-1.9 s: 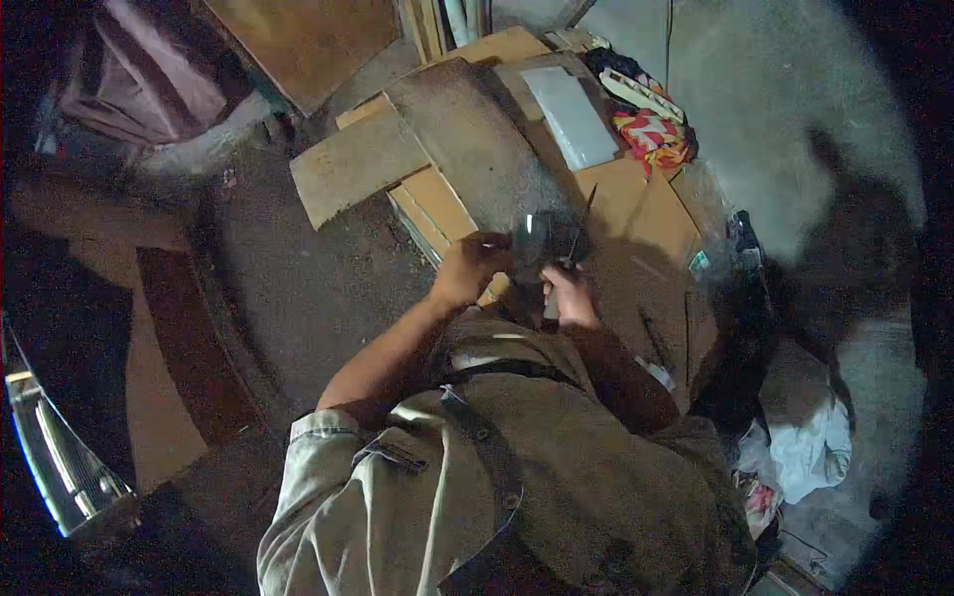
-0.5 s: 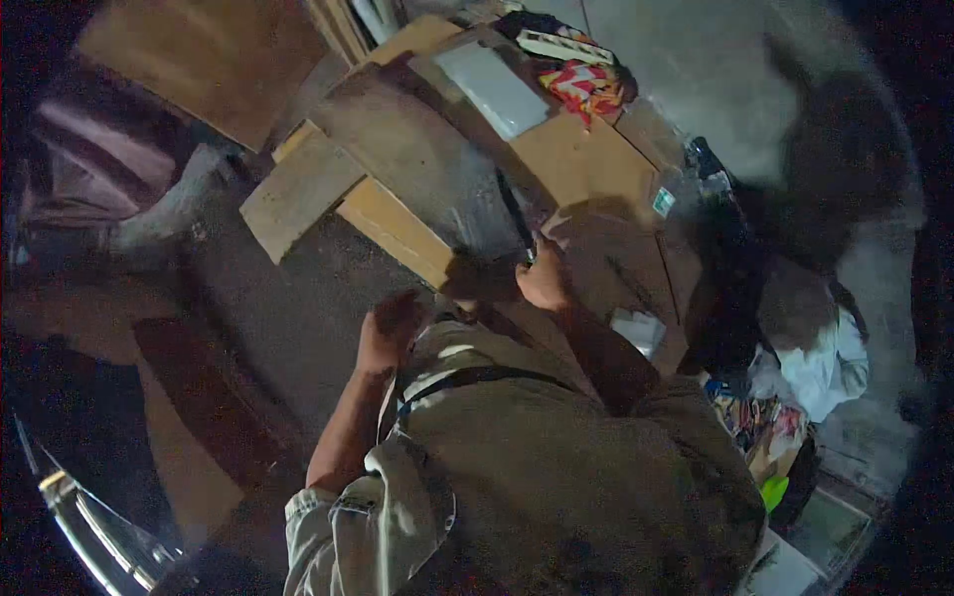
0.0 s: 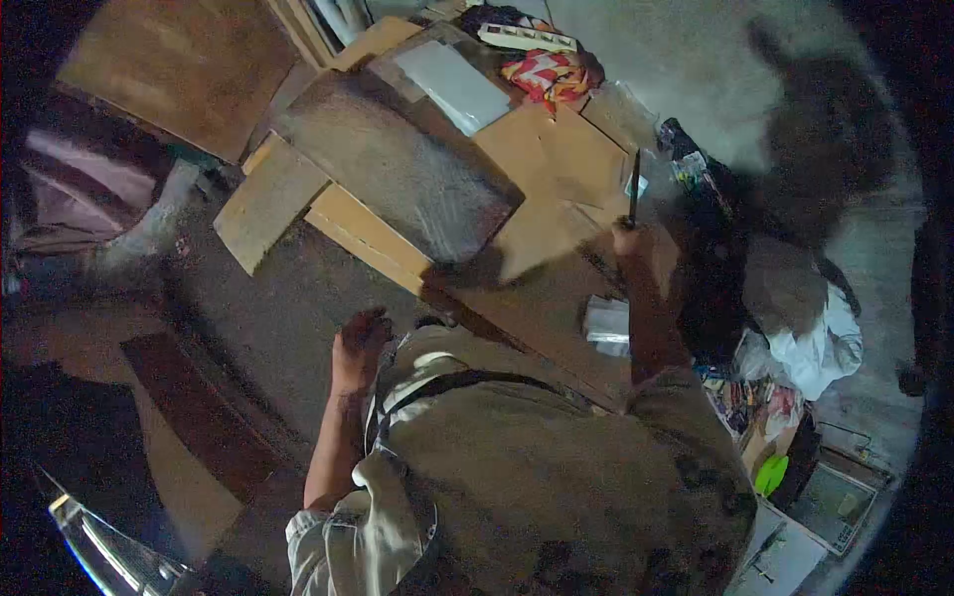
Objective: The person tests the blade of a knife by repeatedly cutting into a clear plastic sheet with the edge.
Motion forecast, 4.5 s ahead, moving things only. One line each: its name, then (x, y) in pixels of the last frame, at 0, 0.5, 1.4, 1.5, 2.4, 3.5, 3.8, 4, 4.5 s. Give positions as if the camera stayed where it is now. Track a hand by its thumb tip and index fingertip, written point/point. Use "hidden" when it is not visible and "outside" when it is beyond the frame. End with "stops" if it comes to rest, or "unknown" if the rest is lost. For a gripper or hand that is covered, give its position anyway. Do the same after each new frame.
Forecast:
dark-bladed knife: (632, 209) (612, 217) (549, 231) (519, 238) (467, 257) (495, 249) (478, 246) (469, 239) (447, 248)
clear plastic sheet: (593, 223) (587, 227) (473, 318) (436, 344) (348, 393) (355, 398) (337, 408) (336, 407) (329, 420)
left hand: (382, 325)/(382, 312) (396, 328)/(397, 315) (417, 327)/(413, 300) (411, 334)/(412, 309) (360, 354)/(364, 337) (354, 355)/(363, 343) (333, 358)/(340, 344) (324, 358)/(333, 346) (334, 362)/(339, 354)
right hand: (618, 224)/(623, 220) (599, 233)/(600, 230) (531, 289)/(536, 272) (508, 311)/(509, 284) (437, 323)/(442, 313) (427, 315)/(433, 259) (416, 310)/(427, 244) (413, 309)/(420, 238) (403, 319)/(399, 248)

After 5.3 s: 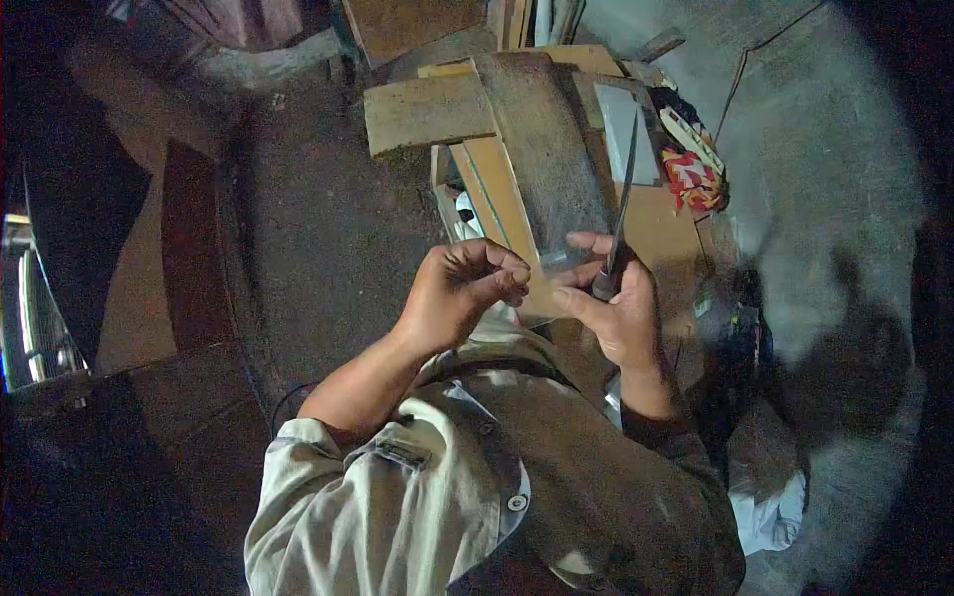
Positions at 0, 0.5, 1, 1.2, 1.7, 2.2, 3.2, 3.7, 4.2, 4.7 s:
dark-bladed knife: (616, 247) (624, 253) (610, 319) (610, 318) (579, 303) (563, 298) (585, 286) (617, 263) (631, 260) (630, 250)
clear plastic sheet: (544, 279) (551, 285) (518, 266) (517, 267) (535, 302) (538, 327) (558, 285) (545, 276) stops
left hand: (520, 278)/(524, 273) (527, 278)/(527, 288) (485, 240)/(491, 252) (480, 239)/(487, 251) (523, 297)/(522, 291) (535, 319)/(536, 320) (532, 280)/(535, 281) (515, 273)/(520, 273) (521, 285)/(523, 284) (513, 283)/(512, 282)
right hand: (560, 295)/(578, 238) (578, 286)/(585, 249) (620, 347)/(624, 318) (617, 348)/(622, 313) (586, 328)/(595, 300) (581, 325)/(588, 286) (552, 321)/(556, 311) (559, 297)/(561, 289) (576, 279)/(579, 279) (578, 278)/(586, 273)

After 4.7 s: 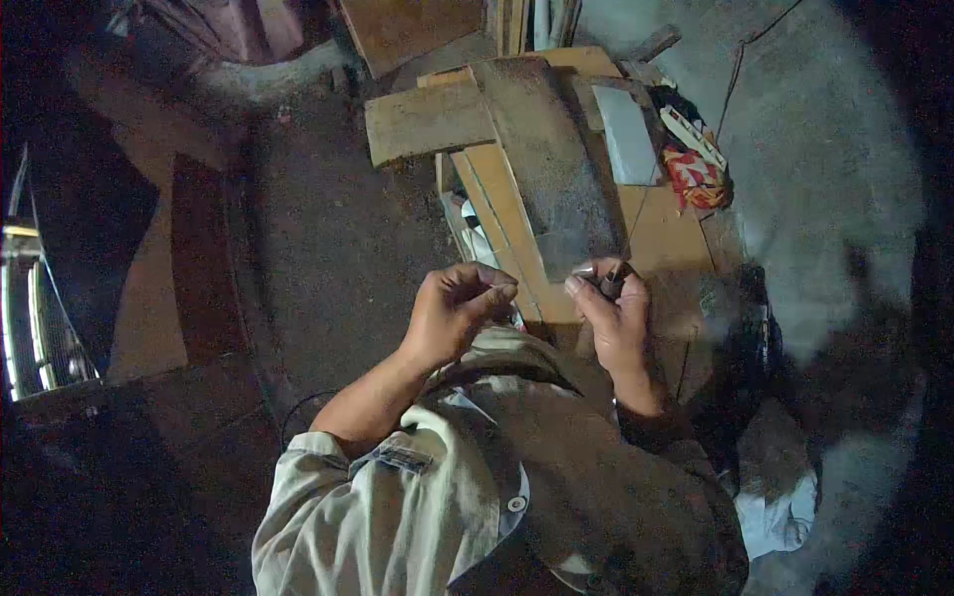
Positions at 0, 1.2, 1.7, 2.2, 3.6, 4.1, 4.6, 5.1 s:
dark-bladed knife: (626, 253) (600, 309) (600, 317) (590, 304) (623, 253) (599, 206) (680, 274) (690, 294)
clear plastic sheet: (543, 280) (511, 255) (509, 263) (541, 316) (594, 251) (574, 229) (584, 233) (584, 233)
left hand: (509, 289)/(509, 288) (497, 258)/(499, 276) (497, 263)/(504, 280) (528, 311)/(530, 313) (546, 326)/(546, 325) (533, 320)/(534, 315) (528, 311)/(530, 308) (537, 314)/(536, 311)
right hand: (575, 283)/(583, 278) (604, 334)/(617, 329) (610, 340)/(623, 331) (599, 328)/(614, 321) (590, 275)/(597, 272) (583, 221)/(589, 220) (656, 278)/(662, 279) (671, 292)/(678, 298)

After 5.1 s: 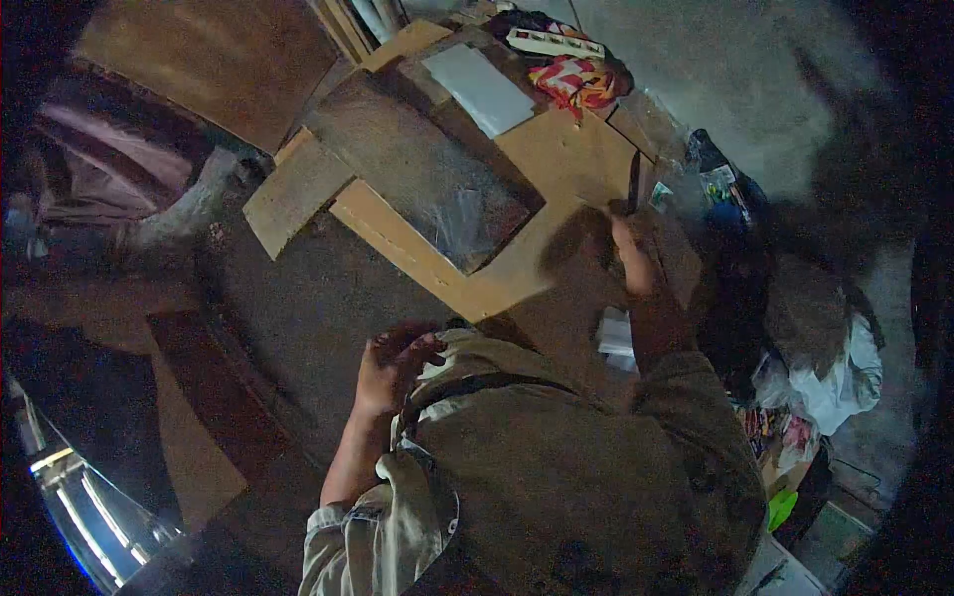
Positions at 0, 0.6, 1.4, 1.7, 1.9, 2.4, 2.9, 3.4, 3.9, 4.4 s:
dark-bladed knife: (634, 200) (629, 187) (450, 260) (445, 259) (422, 258) (442, 256) (433, 247) (398, 266) (390, 281) (411, 261)
clear plastic sheet: (602, 221) (607, 198) (414, 314) (395, 321) (388, 319) (386, 322) (378, 319) (375, 329) (365, 320) (375, 321)
left hand: (427, 336)/(435, 328) (421, 338)/(430, 329) (369, 328)/(384, 325) (358, 339)/(372, 335) (352, 344)/(364, 338) (345, 349)/(348, 339) (348, 358)/(348, 339) (357, 338)/(365, 334) (337, 328)/(346, 321) (344, 334)/(354, 330)
right hand: (612, 209)/(624, 210) (602, 199)/(612, 201) (427, 328)/(434, 295) (411, 326)/(417, 297) (402, 313)/(405, 283) (411, 314)/(421, 296) (401, 303)/(412, 290) (371, 334)/(377, 279) (372, 350)/(374, 311) (381, 325)/(389, 279)

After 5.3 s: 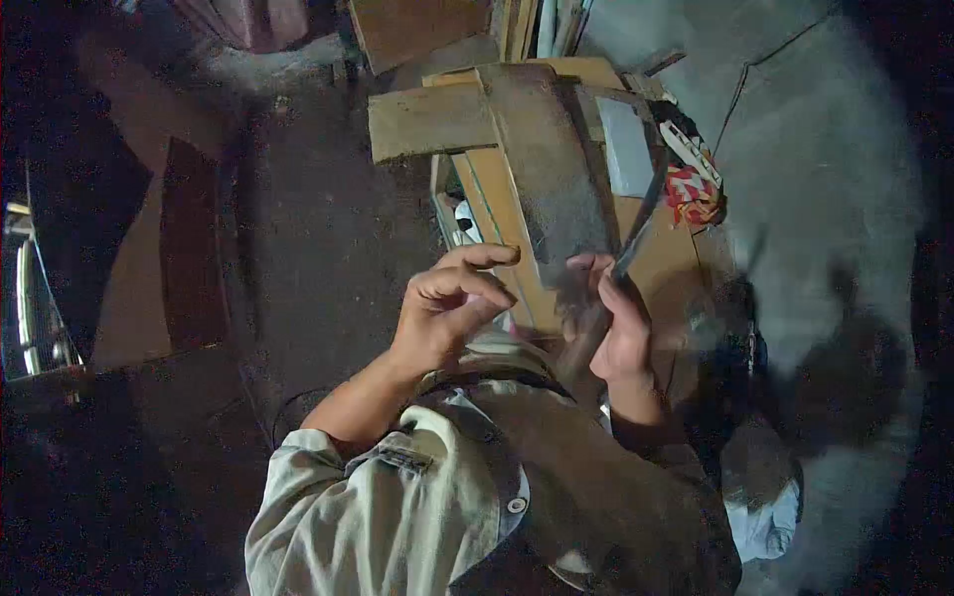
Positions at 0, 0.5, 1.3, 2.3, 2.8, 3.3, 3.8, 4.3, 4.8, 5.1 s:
dark-bladed knife: (622, 261) (639, 260) (638, 257) (612, 271) (597, 325) (574, 317) (562, 314) (627, 250) (628, 269) (623, 267)
clear plastic sheet: (553, 292) (561, 287) (543, 283) (543, 305) (505, 270) (521, 305) (522, 347) (535, 351) (549, 301) (551, 303)
left hand: (497, 306)/(501, 301) (474, 270)/(490, 239) (479, 277)/(483, 252) (527, 300)/(524, 307) (485, 258)/(485, 275) (514, 303)/(512, 306) (524, 328)/(525, 327) (519, 348)/(523, 346) (524, 300)/(528, 298) (523, 312)/(528, 310)
right hand: (595, 285)/(583, 259) (579, 293)/(590, 257) (577, 287)/(591, 258) (566, 307)/(576, 272) (599, 349)/(605, 316) (577, 340)/(590, 311) (571, 336)/(582, 304) (616, 289)/(628, 262) (574, 299)/(574, 296) (570, 293)/(570, 288)

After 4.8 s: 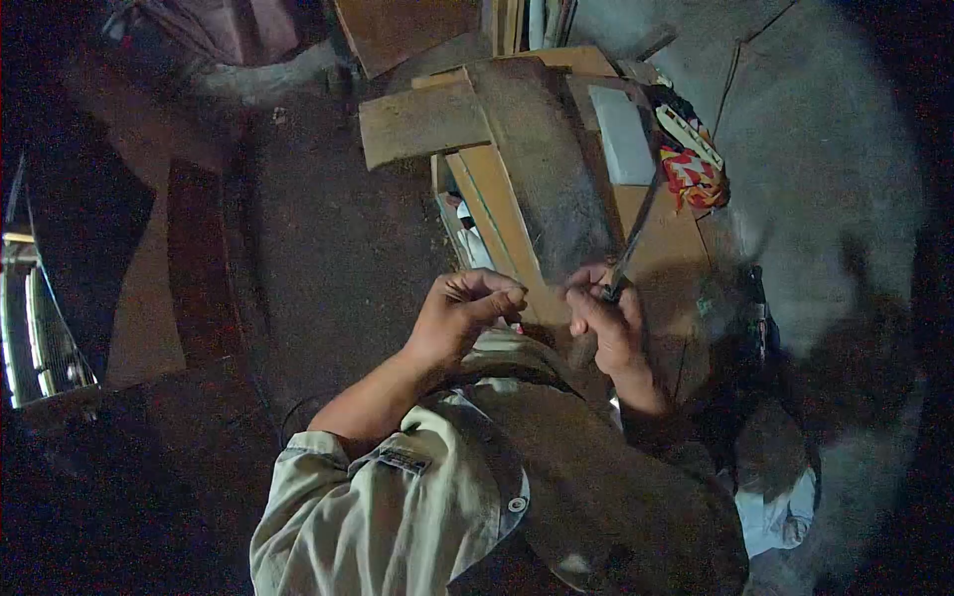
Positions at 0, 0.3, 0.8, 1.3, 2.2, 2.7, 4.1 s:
dark-bladed knife: (623, 261) (618, 259) (603, 260) (596, 306) (594, 307) (577, 298) (620, 232)
clear plastic sheet: (543, 298) (546, 299) (540, 298) (487, 263) (477, 270) (522, 314) (576, 237)
left hand: (517, 298)/(522, 296) (518, 311)/(522, 308) (519, 297)/(525, 299) (464, 256)/(473, 264) (453, 256)/(463, 262) (508, 310)/(509, 311) (521, 302)/(520, 287)
right hand: (568, 295)/(569, 291) (565, 288)/(565, 283) (559, 291)/(558, 290) (592, 328)/(600, 305) (592, 333)/(605, 307) (581, 324)/(589, 302) (589, 245)/(591, 247)

